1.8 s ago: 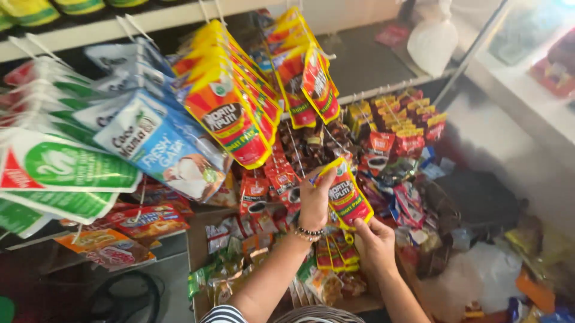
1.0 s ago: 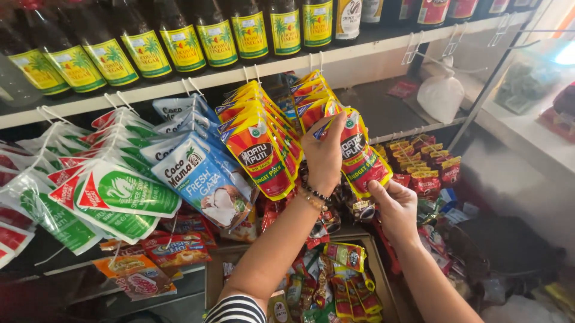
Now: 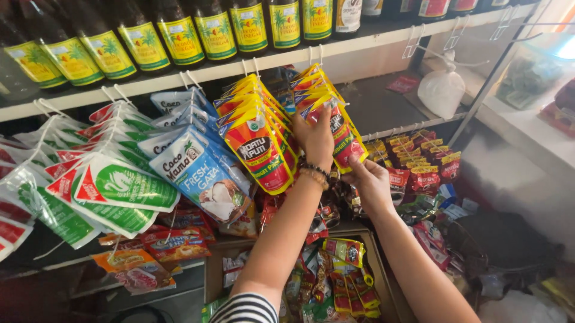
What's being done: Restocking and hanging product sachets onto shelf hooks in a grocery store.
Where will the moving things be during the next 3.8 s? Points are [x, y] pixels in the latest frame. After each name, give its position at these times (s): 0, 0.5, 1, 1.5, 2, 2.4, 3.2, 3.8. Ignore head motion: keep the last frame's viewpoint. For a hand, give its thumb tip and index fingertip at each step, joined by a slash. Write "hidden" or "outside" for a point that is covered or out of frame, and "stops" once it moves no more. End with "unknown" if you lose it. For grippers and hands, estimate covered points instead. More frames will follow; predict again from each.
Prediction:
red and yellow Datu Puti soy sauce pouch: [341, 136] [328, 129] [327, 151] stops
red and yellow Datu Puti soy sauce pouch: hidden hidden hidden hidden [346, 265] [346, 265] [347, 297] [382, 298]
left hand: [327, 106]/[314, 100] [336, 154]/[323, 148] [357, 209]/[355, 209] [363, 248]/[364, 248] [343, 289]/[340, 291] [341, 293]/[337, 296] [341, 286]/[341, 285] [379, 288]/[379, 282]
right hand: [355, 157]/[347, 162] [344, 173]/[341, 171] [364, 216]/[359, 217] [371, 253]/[368, 254] [352, 297]/[349, 294] [349, 295]/[347, 295] [348, 310]/[347, 314] outside

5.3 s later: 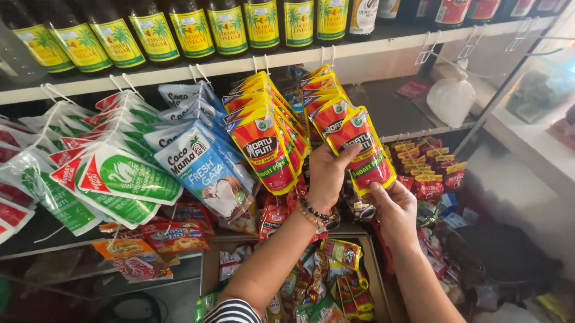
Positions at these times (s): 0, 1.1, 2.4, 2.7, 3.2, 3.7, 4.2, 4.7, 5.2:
red and yellow Datu Puti soy sauce pouch: hidden hidden hidden hidden [351, 272] [351, 272] [355, 279] [362, 320] [386, 311]
left hand: [358, 146]/[357, 137] [349, 106]/[349, 112] [357, 210]/[355, 209] [363, 246]/[362, 244] [356, 286]/[356, 286] [360, 292]/[359, 294] [354, 292]/[355, 297] [353, 301]/[355, 299] [379, 283]/[382, 283]
right hand: [376, 184]/[372, 178] [373, 179]/[368, 178] [375, 213]/[372, 214] [377, 247]/[375, 247] [370, 287]/[368, 287] [363, 288]/[363, 287] [359, 303]/[356, 301] outside outside

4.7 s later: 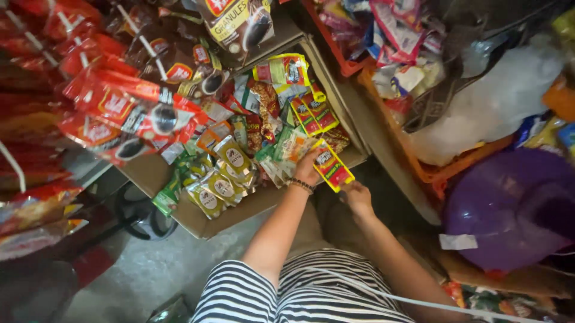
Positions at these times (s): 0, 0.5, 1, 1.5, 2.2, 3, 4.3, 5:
red and yellow Datu Puti soy sauce pouch: [330, 166] [338, 181] [272, 175] [88, 125] outside outside outside outside
left hand: [318, 148]/[321, 144] [323, 155]/[329, 150] [229, 153]/[239, 141] outside unknown
right hand: [343, 183]/[341, 186] [360, 194]/[361, 194] [313, 184]/[313, 175] [178, 151]/[176, 124] outside outside/[43, 3] [301, 106]/[305, 106] [329, 138]/[328, 137]

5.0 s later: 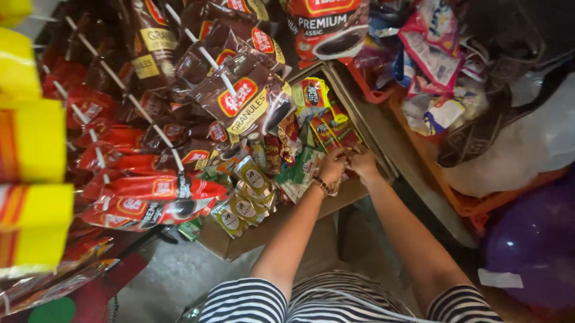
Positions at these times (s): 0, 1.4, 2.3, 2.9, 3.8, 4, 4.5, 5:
red and yellow Datu Puti soy sauce pouch: [323, 135] [337, 172] [161, 223] hidden hidden hidden hidden hidden
left hand: [345, 155]/[347, 147] [340, 169]/[338, 157] outside unknown
right hand: [347, 151]/[346, 150] [356, 210]/[348, 199] [254, 255]/[275, 239] outside outside outside outside [149, 150]/[179, 113]

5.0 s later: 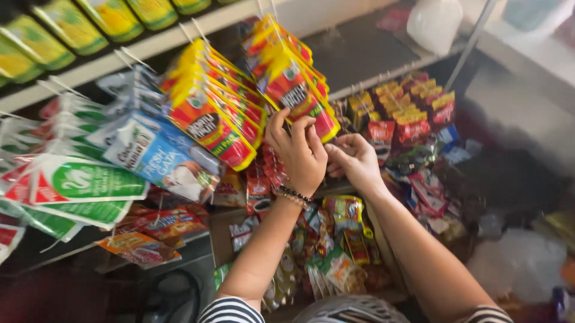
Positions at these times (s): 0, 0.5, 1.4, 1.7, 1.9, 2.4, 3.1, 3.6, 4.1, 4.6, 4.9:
red and yellow Datu Puti soy sauce pouch: [356, 248] [356, 248] [356, 248] [356, 248] [349, 238] [350, 265] [369, 241] [347, 198] [311, 121] [308, 117] [305, 112]
left hand: [311, 127]/[309, 119] [347, 193]/[351, 188] [355, 267]/[356, 264] [352, 261]/[350, 260] [351, 257]/[352, 261] [347, 255]/[348, 251] [365, 219]/[367, 217] [328, 174]/[332, 168] [265, 80]/[273, 79] [267, 64]/[269, 72] [267, 61]/[263, 65]
right hand: [331, 146]/[335, 143] [358, 180]/[358, 180] [358, 265]/[357, 263] [357, 255]/[357, 259] [355, 257]/[353, 260] [356, 289]/[353, 291] [382, 273]/[377, 274] [367, 224]/[373, 212] [344, 143]/[334, 136] [335, 140]/[325, 143] [327, 132]/[319, 135]

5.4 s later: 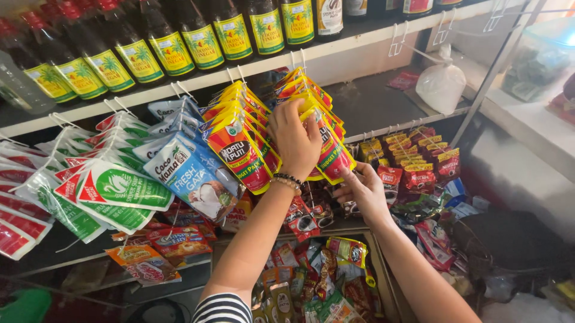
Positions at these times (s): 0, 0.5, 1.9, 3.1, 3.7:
red and yellow Datu Puti soy sauce pouch: [327, 145] [325, 140] [318, 162] stops
left hand: [312, 117]/[301, 100] [328, 146]/[308, 122] [364, 265]/[362, 272] [359, 292]/[362, 289] [366, 312]/[370, 309]
right hand: [346, 169]/[346, 166] [349, 179]/[351, 174] [368, 272]/[366, 264] [373, 290]/[363, 291] [374, 280]/[370, 277]

